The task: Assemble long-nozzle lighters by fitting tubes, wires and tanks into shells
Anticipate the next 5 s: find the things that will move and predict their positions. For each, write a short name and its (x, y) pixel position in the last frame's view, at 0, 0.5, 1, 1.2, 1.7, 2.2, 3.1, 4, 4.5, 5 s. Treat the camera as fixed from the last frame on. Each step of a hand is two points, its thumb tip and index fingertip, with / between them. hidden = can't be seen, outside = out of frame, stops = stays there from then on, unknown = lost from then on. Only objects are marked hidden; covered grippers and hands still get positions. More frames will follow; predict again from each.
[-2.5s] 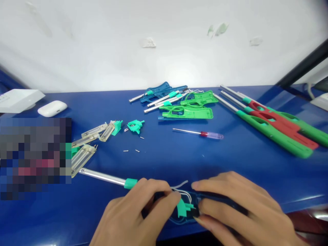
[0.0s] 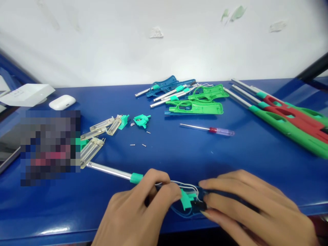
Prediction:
left hand: (179, 224)/(177, 196) (152, 203)/(169, 202) (151, 197)/(168, 197) (164, 193)/(174, 191) (158, 201)/(175, 185) unknown
right hand: (213, 204)/(202, 204) (212, 202)/(203, 204) (214, 204)/(202, 206) (214, 206)/(203, 208) (209, 209)/(200, 206) (210, 211)/(199, 205) (216, 208)/(202, 203) stops

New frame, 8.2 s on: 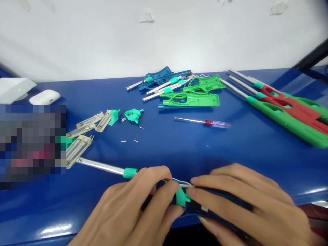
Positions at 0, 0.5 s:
left hand: (163, 199)/(178, 193) (170, 210)/(180, 210)

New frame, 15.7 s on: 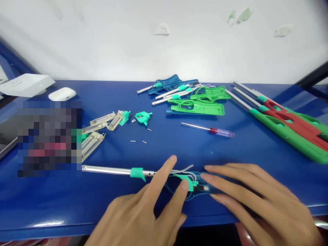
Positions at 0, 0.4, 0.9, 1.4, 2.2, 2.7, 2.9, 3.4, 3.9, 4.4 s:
metal nozzle tube with teal collar and wires: hidden (121, 172) (123, 173) (119, 175) (117, 182) (117, 179) (117, 179) stops
dark blue lighter shell with teal trigger: (203, 184) (202, 183) (199, 185) (197, 187) stops
right hand: (225, 194)/(203, 181) (221, 192)/(209, 177) (202, 195)/(187, 171) (206, 195)/(189, 176) (209, 196)/(189, 180) (209, 195)/(191, 180) (211, 201)/(192, 189) (212, 206)/(194, 197) (213, 208)/(193, 196) (214, 203)/(192, 198)

